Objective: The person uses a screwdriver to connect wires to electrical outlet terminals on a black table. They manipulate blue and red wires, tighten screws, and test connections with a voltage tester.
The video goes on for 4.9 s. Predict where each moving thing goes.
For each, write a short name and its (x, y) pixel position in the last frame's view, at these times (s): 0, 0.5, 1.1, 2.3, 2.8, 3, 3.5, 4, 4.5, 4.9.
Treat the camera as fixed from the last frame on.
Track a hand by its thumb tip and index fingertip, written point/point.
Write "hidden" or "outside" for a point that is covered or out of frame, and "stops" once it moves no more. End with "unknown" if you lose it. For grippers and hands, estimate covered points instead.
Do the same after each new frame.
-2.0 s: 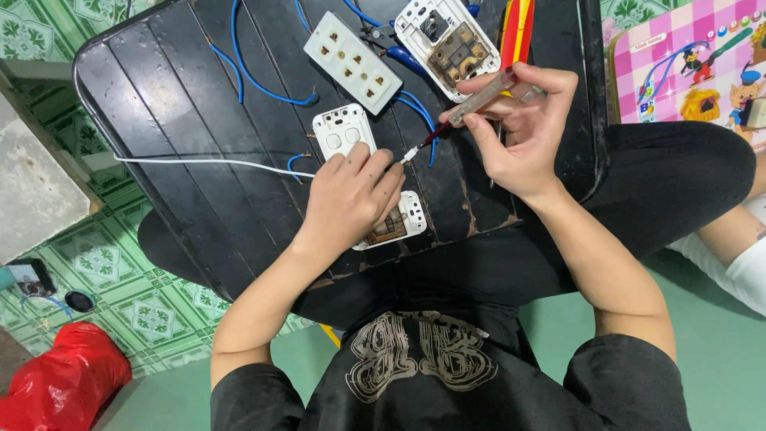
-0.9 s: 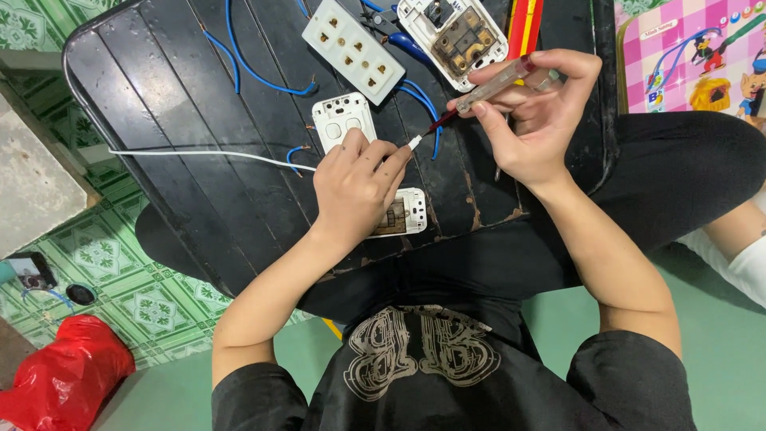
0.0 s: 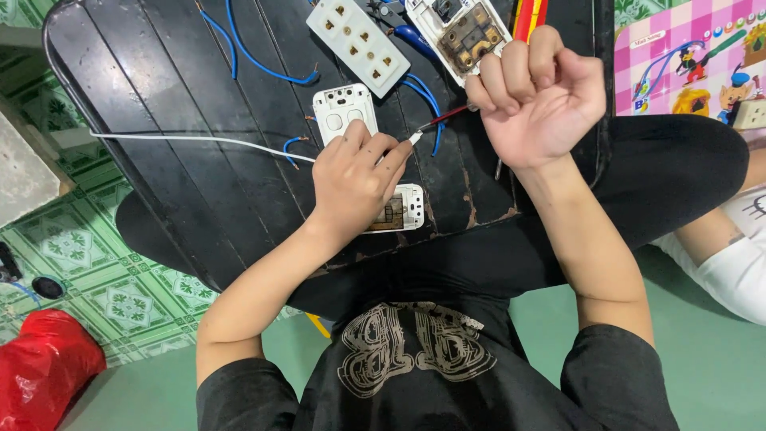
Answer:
white charging cable: (251, 144) (251, 144) (249, 143) (264, 146) (276, 144) (275, 143) (278, 143) (277, 141) (276, 146) (271, 145)
clear and red voltage tester screwdriver: (491, 101) (488, 104) (485, 162) (523, 122) (518, 122) (519, 122) (520, 124) (518, 130) (513, 137) (509, 141)
left hand: (407, 141)/(405, 145) (406, 139)/(405, 145) (404, 144)/(406, 145) (418, 143)/(407, 151) (423, 151)/(413, 156) (423, 152)/(414, 157) (423, 152)/(417, 154) (417, 153)/(422, 138) (437, 167)/(431, 162) (429, 163)/(427, 162)
right hand: (558, 55)/(546, 85) (549, 71)/(534, 81) (528, 197)/(496, 195) (603, 92)/(592, 75) (594, 90)/(590, 55) (596, 91)/(594, 52) (597, 92)/(593, 56) (594, 99)/(590, 63) (589, 105)/(586, 71) (586, 110)/(584, 80)

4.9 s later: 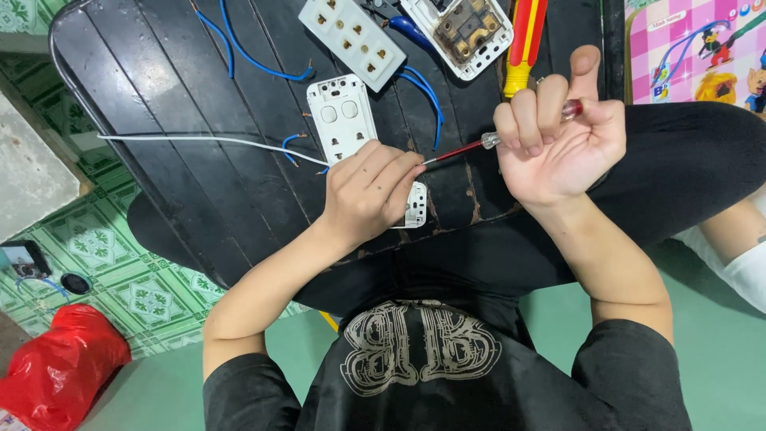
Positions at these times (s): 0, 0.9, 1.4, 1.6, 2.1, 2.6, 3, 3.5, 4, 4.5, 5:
white charging cable: (257, 145) (265, 147) (264, 150) (266, 149) (265, 152) (263, 152) (261, 154) (259, 153) (259, 152) (246, 154) (83, 185)
clear and red voltage tester screwdriver: (503, 135) (502, 142) (501, 141) (498, 141) (499, 131) (492, 121) (488, 119) (487, 116) (487, 120) (493, 113) (559, 125)
left hand: (420, 159)/(418, 158) (413, 154)/(416, 155) (413, 155)/(416, 156) (413, 156)/(416, 156) (415, 154)/(413, 155) (408, 148)/(406, 147) (409, 149)/(405, 141) (407, 149)/(407, 146) (403, 146)/(403, 142) (394, 146)/(394, 137) (136, 51)/(120, 82)
right hand: (584, 100)/(578, 68) (583, 123)/(579, 89) (586, 121)/(565, 48) (585, 118)/(569, 21) (583, 106)/(560, 96) (581, 84)/(555, 93) (573, 81)/(548, 94) (568, 85)/(539, 91) (563, 91)/(543, 100) (582, 78)/(562, 83) (627, 68)/(615, 80)

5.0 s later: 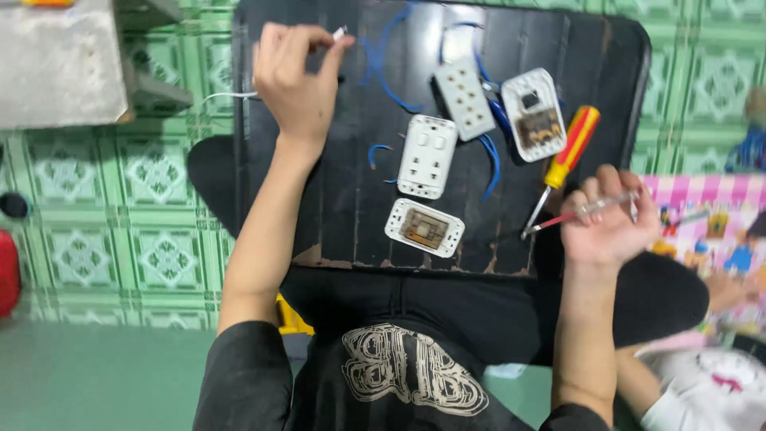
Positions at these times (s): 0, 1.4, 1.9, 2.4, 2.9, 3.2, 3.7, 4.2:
clear and red voltage tester screwdriver: (583, 211) (558, 208) (538, 200) (514, 198) (515, 203) (511, 198) (506, 200) (499, 204)
white outlet plate with two switches: (427, 157) (430, 152) (444, 169) (448, 155) (435, 143) (431, 138) (435, 138) (433, 132)
left hand: (349, 33)/(327, 45) (423, 201)/(447, 118) (446, 168)/(468, 129) (451, 148)/(466, 115) (431, 126)/(443, 89) (427, 120)/(436, 85) (427, 119)/(438, 85) (424, 114)/(437, 89)
right hand: (638, 188)/(630, 193) (612, 184)/(623, 163) (579, 180)/(603, 154) (537, 179)/(567, 154) (523, 183)/(556, 157) (528, 176)/(552, 161) (517, 177)/(536, 162) (508, 177)/(522, 161)

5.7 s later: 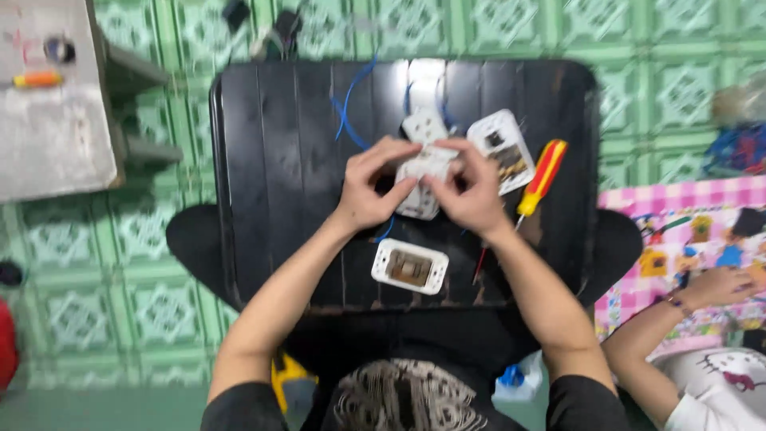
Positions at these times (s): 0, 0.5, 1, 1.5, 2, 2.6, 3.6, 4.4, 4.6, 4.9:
white outlet plate with two switches: (425, 182) (422, 182) (423, 184) (416, 184) (410, 187) (427, 188) (432, 194) (426, 196) stops
left hand: (420, 175)/(420, 147) (410, 171)/(412, 137) (418, 175)/(413, 140) (414, 179)/(398, 140) (402, 186)/(397, 164) (422, 192)/(409, 171) (424, 198)/(421, 179) (423, 196)/(416, 182) (429, 196)/(415, 181) (429, 200)/(418, 185)
right hand: (425, 176)/(432, 143) (426, 172)/(429, 142) (424, 178)/(431, 150) (427, 184)/(426, 156) (428, 192)/(430, 165) (431, 191)/(427, 173) (438, 197)/(437, 178) (444, 194)/(441, 172) (439, 197)/(440, 175) (436, 199)/(442, 175)

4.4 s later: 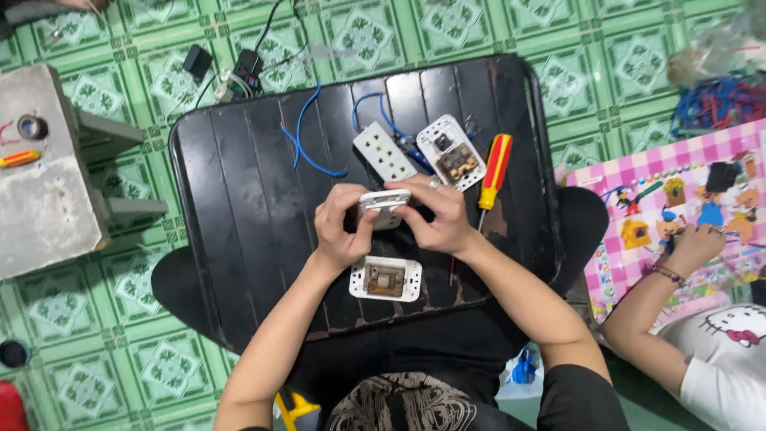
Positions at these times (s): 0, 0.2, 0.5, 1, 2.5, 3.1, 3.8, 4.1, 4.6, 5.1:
clear and red voltage tester screwdriver: (454, 257) (454, 257) (454, 257) (454, 257) (454, 257) (454, 257) (454, 257) (454, 257) (439, 238) (458, 201)
white outlet plate with two switches: (383, 208) (382, 208) (385, 210) (378, 207) (273, 199) stops
short blue wire: (340, 239) (340, 239) (340, 239) (340, 239) (340, 239) (355, 218) (365, 212) (370, 208) (379, 229) (382, 214)
left hand: (375, 209)/(368, 196) (381, 209)/(367, 196) (383, 212)/(370, 199) (364, 203)/(360, 187) (371, 226)/(343, 223) (365, 210)/(353, 218) (366, 207)/(365, 215) (367, 205)/(366, 214) (382, 212)/(381, 215) (387, 207)/(386, 211)
right hand: (392, 204)/(385, 184) (388, 208)/(385, 187) (387, 210)/(387, 186) (390, 211)/(387, 183) (493, 122)/(488, 123) (448, 206)/(453, 208) (434, 205)/(449, 210) (428, 208)/(441, 212) (444, 207)/(458, 203) (464, 167)/(485, 139)

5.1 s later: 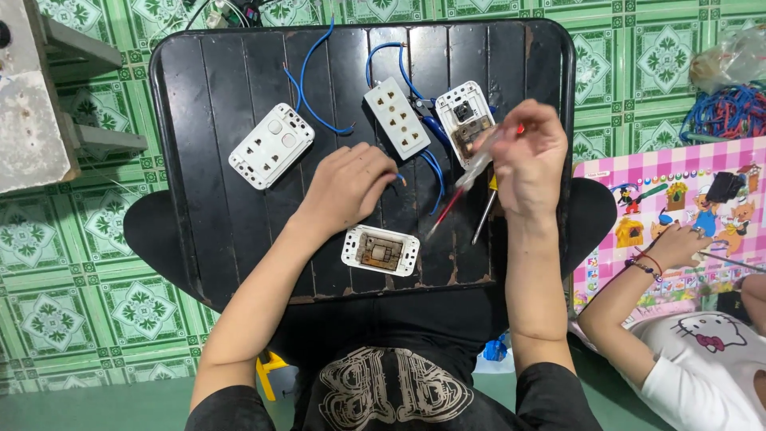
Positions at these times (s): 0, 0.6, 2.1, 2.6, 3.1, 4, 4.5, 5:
clear and red voltage tester screwdriver: (472, 175) (485, 108) (427, 201) (510, 163) (535, 152) (533, 157) (562, 155) (588, 143)
short blue wire: (395, 177) (363, 155) (375, 163) (461, 92) (483, 101) (481, 107) (524, 99) (558, 95)
long wavy blue wire: (300, 81) (300, 81) (300, 81) (300, 81) (307, 91) (349, 101) (397, 75) (397, 75)
left hand: (394, 171)/(393, 175) (353, 136)/(365, 133) (366, 141)/(378, 136) (377, 148)/(379, 152) (323, 135)/(348, 113) (383, 158)/(400, 155) (412, 178)/(416, 174) (424, 159)/(440, 85)
right hand: (487, 138)/(516, 109) (478, 152)/(491, 114) (402, 171)/(398, 177) (479, 130)/(478, 126) (500, 125)/(497, 122) (496, 129)/(492, 125) (537, 125)/(531, 122) (563, 116)/(555, 116)

